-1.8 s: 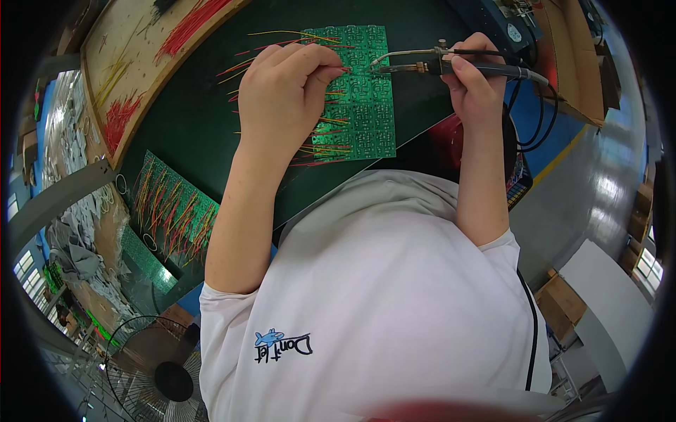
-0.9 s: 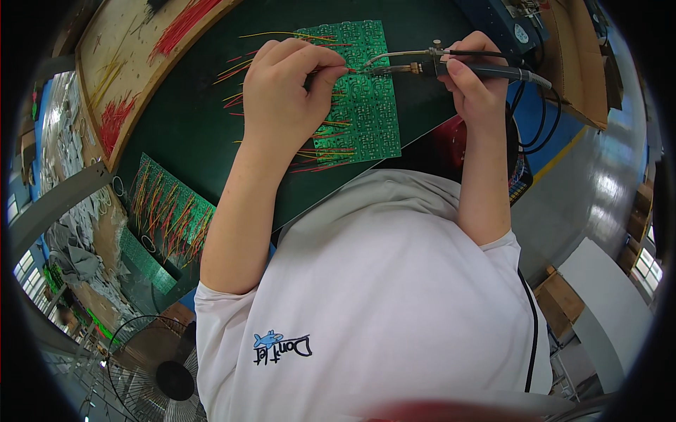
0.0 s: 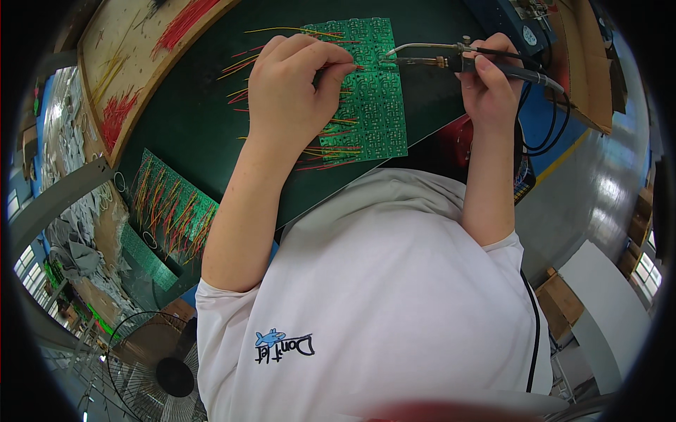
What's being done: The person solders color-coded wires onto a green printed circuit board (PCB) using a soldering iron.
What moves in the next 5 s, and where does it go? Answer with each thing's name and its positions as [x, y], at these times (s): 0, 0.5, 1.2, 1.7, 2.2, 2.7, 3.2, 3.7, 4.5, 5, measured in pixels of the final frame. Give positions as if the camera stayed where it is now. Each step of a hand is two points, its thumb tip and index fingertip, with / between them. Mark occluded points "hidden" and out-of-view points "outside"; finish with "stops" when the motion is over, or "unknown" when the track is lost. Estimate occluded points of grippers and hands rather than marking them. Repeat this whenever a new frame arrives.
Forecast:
soldering iron with solder feed tube: [473, 63] [479, 64] [470, 89] [459, 89] [465, 90] [471, 87] [470, 109] [464, 110] [458, 112] [473, 106]
left hand: [343, 63]/[343, 62] [314, 48]/[315, 42] [345, 89]/[346, 84] [346, 87]/[345, 81] [345, 88]/[345, 82] [344, 85]/[343, 78] [350, 123]/[350, 107] [359, 127]/[358, 117] [357, 125]/[357, 118] [359, 123]/[356, 110]
right hand: [476, 58]/[479, 54] [484, 61]/[489, 56] [468, 82]/[476, 83] [455, 86]/[462, 82] [464, 86]/[471, 82] [473, 82]/[479, 79] [472, 106]/[480, 103] [465, 107]/[474, 103] [460, 111]/[467, 104] [480, 102]/[485, 99]

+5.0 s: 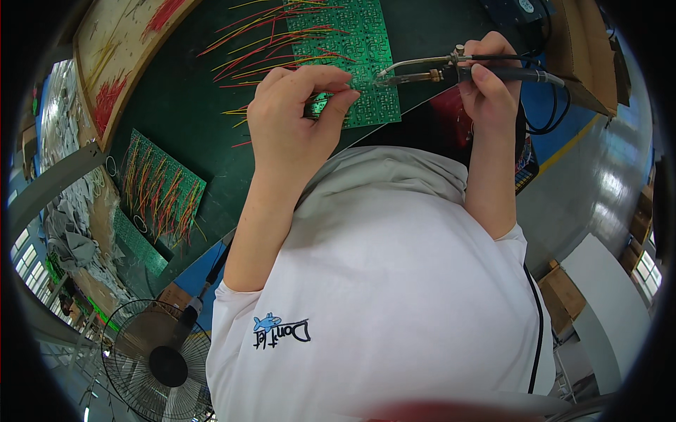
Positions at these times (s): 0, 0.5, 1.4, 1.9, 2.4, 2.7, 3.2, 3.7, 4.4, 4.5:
soldering iron with solder feed tube: [467, 72] [464, 103] [463, 106] [461, 105] [456, 107] [453, 106] [453, 106] [456, 105] [466, 108] [459, 109]
left hand: [344, 91]/[340, 77] [352, 125]/[352, 121] [354, 127]/[359, 124] [350, 119]/[350, 128] [341, 118]/[340, 121] [341, 118]/[340, 121] [339, 117]/[340, 122] [340, 117]/[341, 122] stops
right hand: [474, 67]/[479, 64] [472, 102]/[479, 95] [471, 104]/[477, 95] [469, 105]/[474, 96] [463, 107]/[468, 97] [458, 106]/[464, 99] [458, 105]/[464, 98] [465, 105]/[469, 95] [480, 113]/[482, 101] [466, 111]/[475, 103]

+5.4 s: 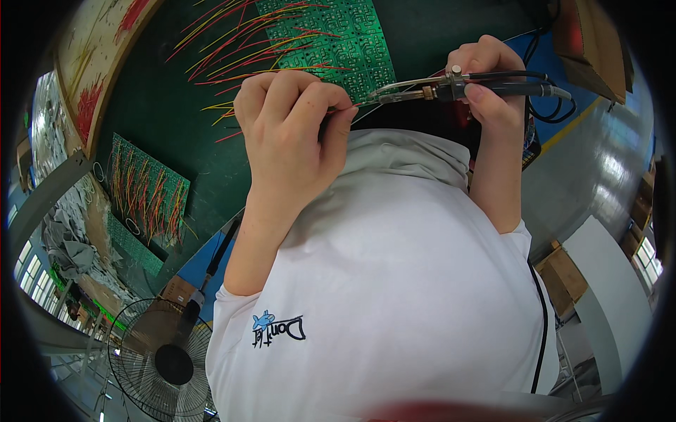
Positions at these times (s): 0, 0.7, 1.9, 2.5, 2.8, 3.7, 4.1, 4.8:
soldering iron with solder feed tube: [463, 89] [461, 90] [466, 89] [477, 75] [482, 55] [471, 20] [470, 13] [471, 11]
green circuit board with red and yellow wires: [331, 42] [331, 42] [331, 42] [331, 42] [331, 42] [331, 42] [326, 34] [322, 30]
left hand: [339, 108]/[343, 105] [338, 109]/[341, 106] [343, 106]/[339, 105] [362, 110]/[330, 106] [355, 110]/[336, 108] [345, 107]/[339, 103] [339, 100]/[343, 96] [341, 101]/[345, 95]
right hand: [467, 90]/[481, 84] [465, 92]/[479, 85] [483, 96]/[489, 81] [499, 81]/[497, 62] [502, 57]/[501, 44] [493, 18]/[492, 19] [487, 13]/[489, 12] [487, 15]/[487, 15]

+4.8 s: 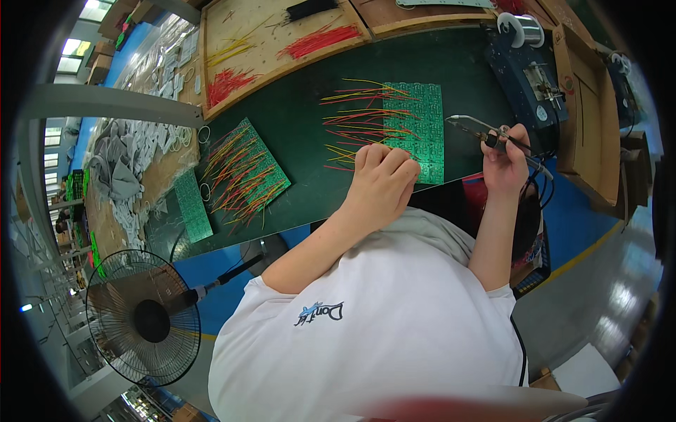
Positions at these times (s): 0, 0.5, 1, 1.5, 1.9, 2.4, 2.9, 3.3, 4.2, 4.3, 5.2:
soldering iron with solder feed tube: [499, 140] [499, 138] [503, 135] [504, 136] [506, 134] [501, 135] [501, 137] [497, 140] [561, 148] [565, 146] [555, 144]
green circuit board with red and yellow wires: [414, 132] [416, 138] [417, 139] [417, 139] [417, 139] [417, 139] [417, 139] [417, 139] [401, 139] [390, 141] [381, 145]
green circuit board densely covered with wires: [248, 169] [248, 169] [244, 166] [238, 166] [238, 163] [193, 177] [138, 141] [160, 139] [156, 145] stops
left hand: [410, 178]/[414, 175] [395, 197]/[400, 186] [274, 149]/[235, 133] [280, 165]/[242, 151] [279, 159]/[239, 138] [177, 196]/[171, 170] [148, 137]/[134, 135] [168, 137]/[154, 136] [426, 201]/[434, 155] [419, 199]/[425, 151] outside
right hand: [508, 144]/[508, 144] [512, 141]/[512, 144] [513, 138]/[512, 139] [513, 140]/[516, 143] [514, 139]/[516, 137] [506, 137]/[508, 133] [503, 135]/[504, 135] [500, 139]/[503, 139] [572, 153]/[571, 151] [577, 152]/[577, 151] [566, 145]/[561, 141]

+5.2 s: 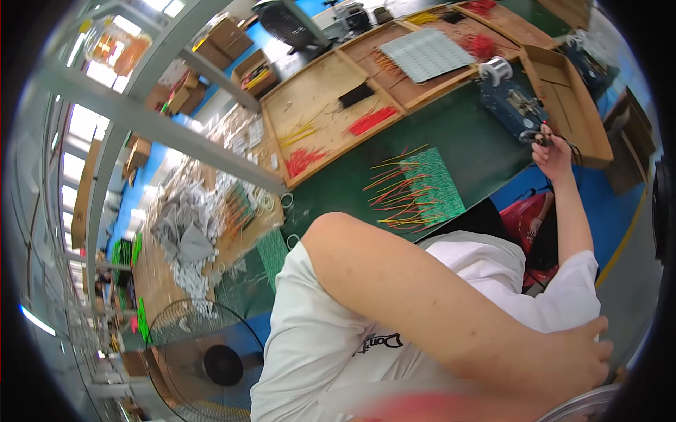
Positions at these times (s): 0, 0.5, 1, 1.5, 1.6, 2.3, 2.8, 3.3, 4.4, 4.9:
soldering iron with solder feed tube: [543, 138] [521, 160] [513, 146] [499, 139] [500, 139] [497, 142] [499, 142] [496, 141] [496, 155] [482, 187]
small bunch of black wires: hidden hidden hidden hidden [346, 102] [334, 84] [337, 111] [407, 225] [419, 212] [417, 216]
left hand: outside/[572, 408] [453, 213]/[458, 205] [359, 109]/[356, 104] [351, 107]/[349, 106] [350, 109]/[349, 107] [334, 90]/[332, 87] [339, 111]/[339, 110] [415, 217]/[411, 221] [427, 208]/[422, 210] [427, 209]/[421, 211]
right hand: [550, 134]/[546, 133] [525, 170]/[525, 166] [514, 152]/[515, 149] [506, 142]/[504, 143] [507, 142]/[505, 142] [505, 144]/[502, 144] [504, 144]/[504, 144] [504, 148]/[501, 140] [503, 148]/[500, 148] [481, 184]/[481, 179]

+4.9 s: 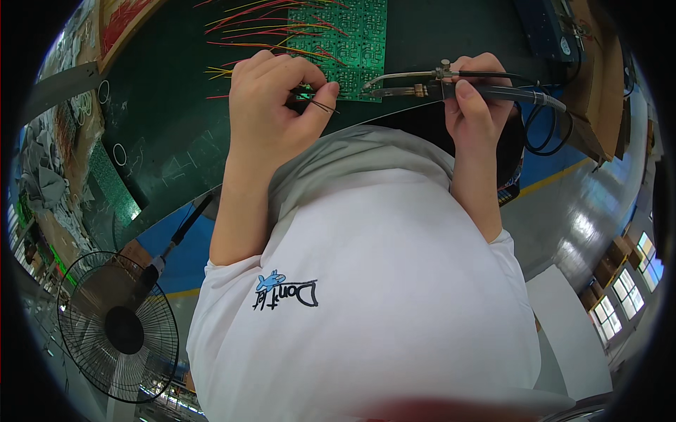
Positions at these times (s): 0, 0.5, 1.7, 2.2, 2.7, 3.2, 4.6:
soldering iron with solder feed tube: [456, 89] [450, 89] [448, 91] [458, 90] [462, 92] [466, 83] [448, 69]
small bunch of black wires: [304, 100] [305, 103] [307, 107] [303, 100] [299, 92] [307, 79] [304, 78]
left hand: [328, 88]/[315, 91] [325, 89]/[314, 91] [325, 93]/[314, 95] [326, 102]/[298, 74] [331, 82]/[313, 85] [339, 64]/[321, 69] [331, 65]/[318, 72]
right hand: [457, 83]/[461, 75] [455, 87]/[457, 77] [453, 93]/[455, 80] [468, 90]/[467, 77] [476, 93]/[470, 80] [478, 80]/[477, 68] [453, 71]/[457, 59]

